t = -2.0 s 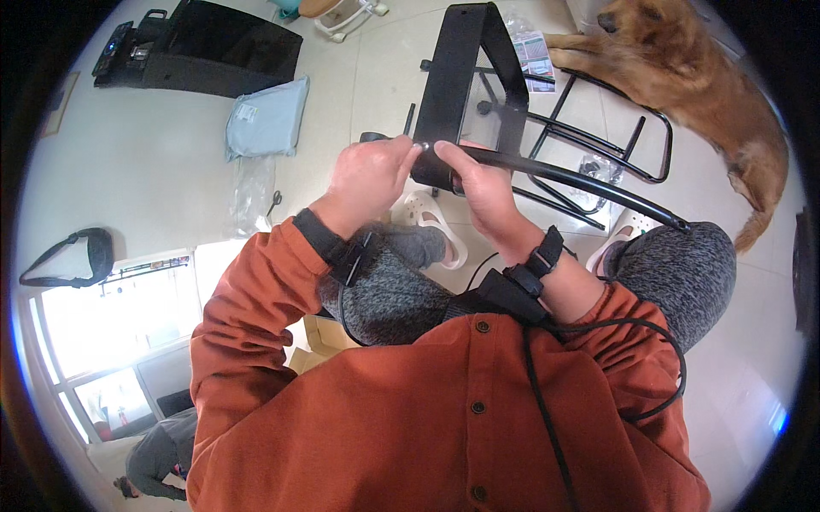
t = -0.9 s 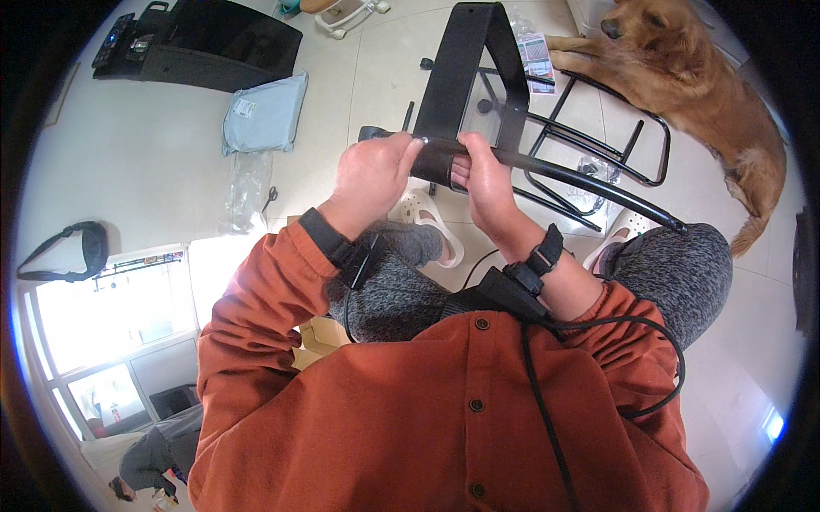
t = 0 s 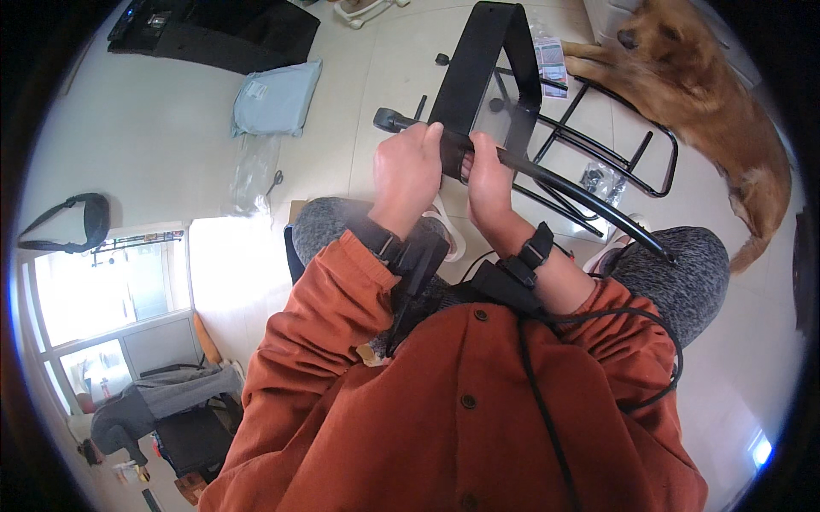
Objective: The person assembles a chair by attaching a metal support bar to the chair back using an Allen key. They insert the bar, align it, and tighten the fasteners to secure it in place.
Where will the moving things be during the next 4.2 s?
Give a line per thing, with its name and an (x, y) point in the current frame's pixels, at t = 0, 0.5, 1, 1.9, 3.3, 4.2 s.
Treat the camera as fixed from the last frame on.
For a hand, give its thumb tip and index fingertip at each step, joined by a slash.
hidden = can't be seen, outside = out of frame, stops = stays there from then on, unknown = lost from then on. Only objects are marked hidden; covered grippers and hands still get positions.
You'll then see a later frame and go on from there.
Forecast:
silver Allen key: hidden hidden (434, 132) (434, 133) (441, 159) (470, 117)
left hand: (437, 125)/(428, 146) (433, 120)/(427, 143) (424, 128)/(440, 154) (431, 138)/(441, 160) (428, 159)/(450, 128) (464, 123)/(441, 127)

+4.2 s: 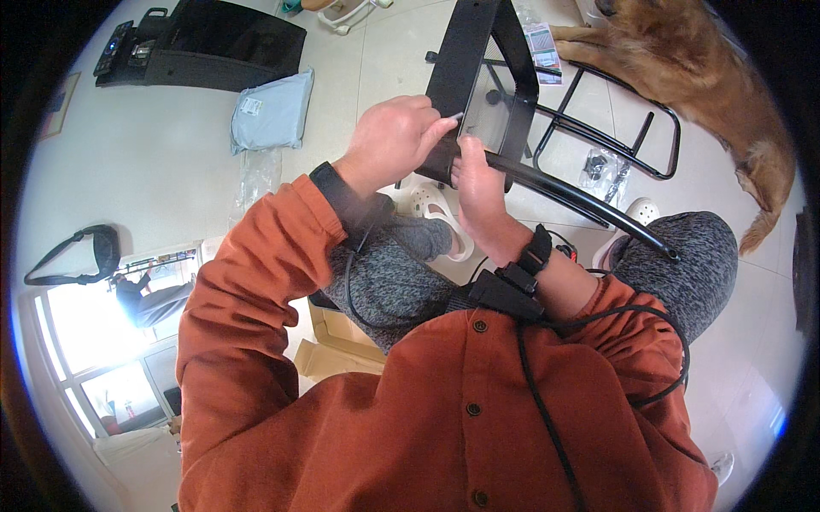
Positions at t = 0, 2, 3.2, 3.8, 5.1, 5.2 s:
silver Allen key: (455, 118) hidden hidden hidden (444, 140) (448, 129)
left hand: (450, 125)/(427, 131) (402, 127)/(447, 118) (417, 140)/(394, 140) (420, 128)/(406, 163) (432, 145)/(414, 135) (437, 136)/(412, 133)

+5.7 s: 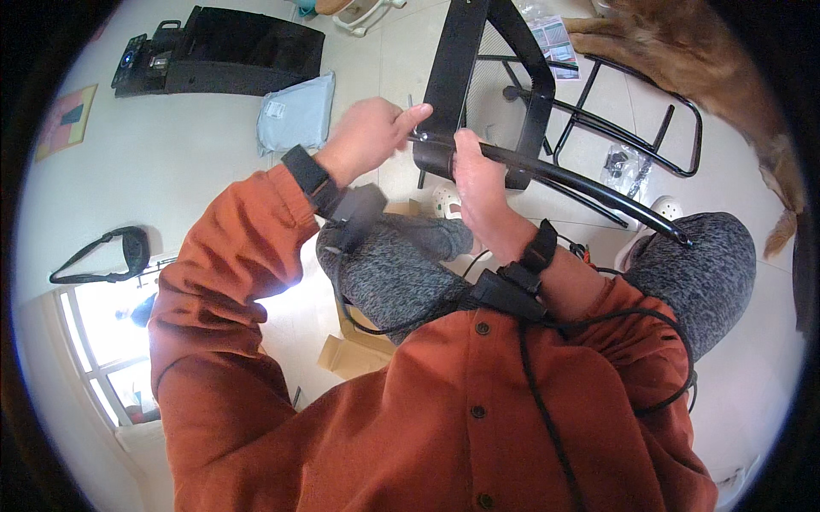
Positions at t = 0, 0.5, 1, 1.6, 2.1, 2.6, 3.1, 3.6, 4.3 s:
black mesh chair back: (491, 87) (492, 86) (491, 88) (493, 87) (494, 86) (496, 87) (501, 94) stops
silver Allen key: (413, 128) (419, 136) (421, 163) (435, 150) (403, 115) (419, 136) (415, 156) (398, 166) (412, 140)
left hand: (427, 112)/(395, 138) (399, 136)/(409, 122) (423, 141)/(412, 165) (424, 147)/(416, 134) (414, 120)/(404, 115) (411, 135)/(410, 128) (410, 124)/(409, 147) (403, 150)/(396, 152) (403, 139)/(405, 133)
right hand: (459, 131)/(450, 147) (460, 133)/(451, 149) (459, 133)/(449, 151) (459, 134)/(447, 151) (458, 131)/(446, 148) (456, 130)/(445, 145) (453, 134)/(441, 151) (444, 136)/(430, 154) (439, 132)/(426, 150)

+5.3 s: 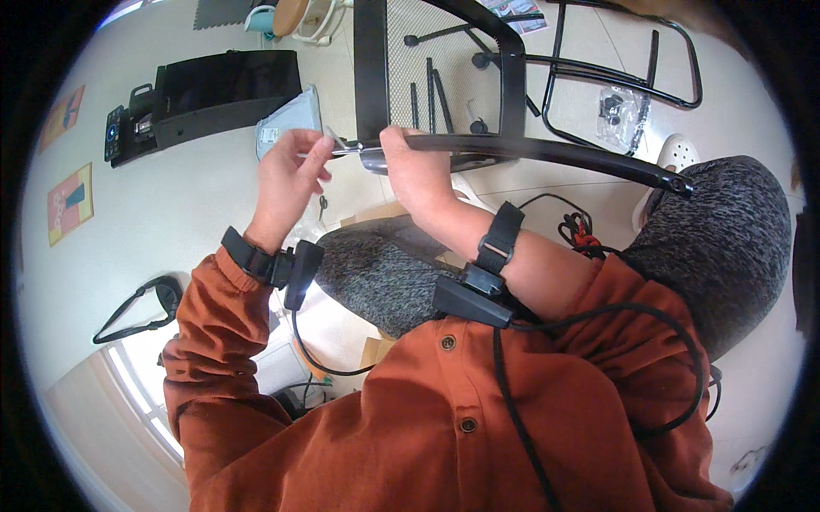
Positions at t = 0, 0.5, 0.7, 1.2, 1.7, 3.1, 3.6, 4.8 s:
silver Allen key: (341, 148) (369, 160) (349, 150) (357, 149) (359, 146) (359, 145) (352, 145) (351, 141)
left hand: (333, 145)/(331, 143) (350, 160)/(357, 150) (348, 149)/(348, 160) (347, 162)/(348, 159) (350, 139)/(350, 156) (344, 156)/(343, 151) (341, 142)/(356, 164) (345, 140)/(343, 151)
right hand: (388, 131)/(386, 156) (390, 133)/(386, 156) (389, 132)/(385, 156) (389, 132)/(385, 155) (392, 126)/(385, 151) (393, 128)/(386, 150) (392, 129)/(388, 152) (385, 165)/(380, 148)

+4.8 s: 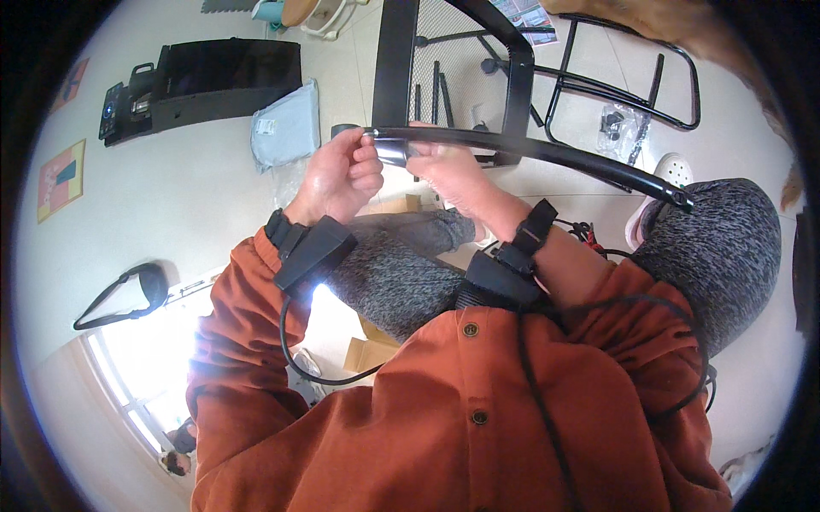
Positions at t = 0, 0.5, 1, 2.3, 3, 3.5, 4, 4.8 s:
black mesh chair back: (457, 73) (457, 67) (455, 68) (440, 70) (443, 62) stops
curved black metal support bar: (520, 145) (521, 142) (519, 139) (504, 121) (500, 124) (499, 114) (501, 111) (500, 107)
left hand: (362, 131)/(361, 142) (361, 129)/(367, 141) (365, 128)/(367, 141) (371, 129)/(378, 150) (372, 122)/(387, 148) (375, 116)/(383, 133) (375, 114)/(388, 139) (360, 113)/(376, 139)
right hand: (401, 159)/(395, 143) (406, 160)/(401, 132) (406, 155)/(396, 144) (403, 116)/(412, 138) (420, 166)/(412, 131) (425, 154)/(415, 140) (407, 104)/(423, 132) (409, 100)/(420, 132)

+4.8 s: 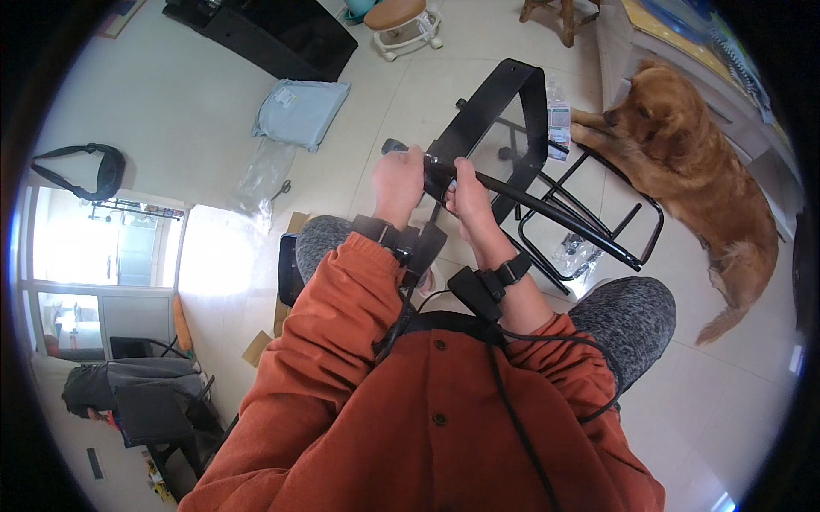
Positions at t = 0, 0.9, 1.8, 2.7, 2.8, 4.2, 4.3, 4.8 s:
curved black metal support bar: (515, 195) (517, 192) (514, 192) (517, 185) (517, 185) (522, 185) (522, 186) (527, 173)
left hand: (420, 143)/(413, 168) (427, 150)/(416, 166) (420, 145)/(415, 162) (407, 156)/(413, 143) (408, 155)/(415, 143) (401, 161)/(401, 145) (403, 160)/(404, 146) (409, 170)/(408, 158)
right hand: (458, 156)/(451, 181) (457, 159)/(453, 184) (451, 156)/(443, 185) (449, 176)/(450, 180) (449, 176)/(450, 181) (440, 184)/(441, 178) (448, 180)/(447, 183) (442, 174)/(437, 173)

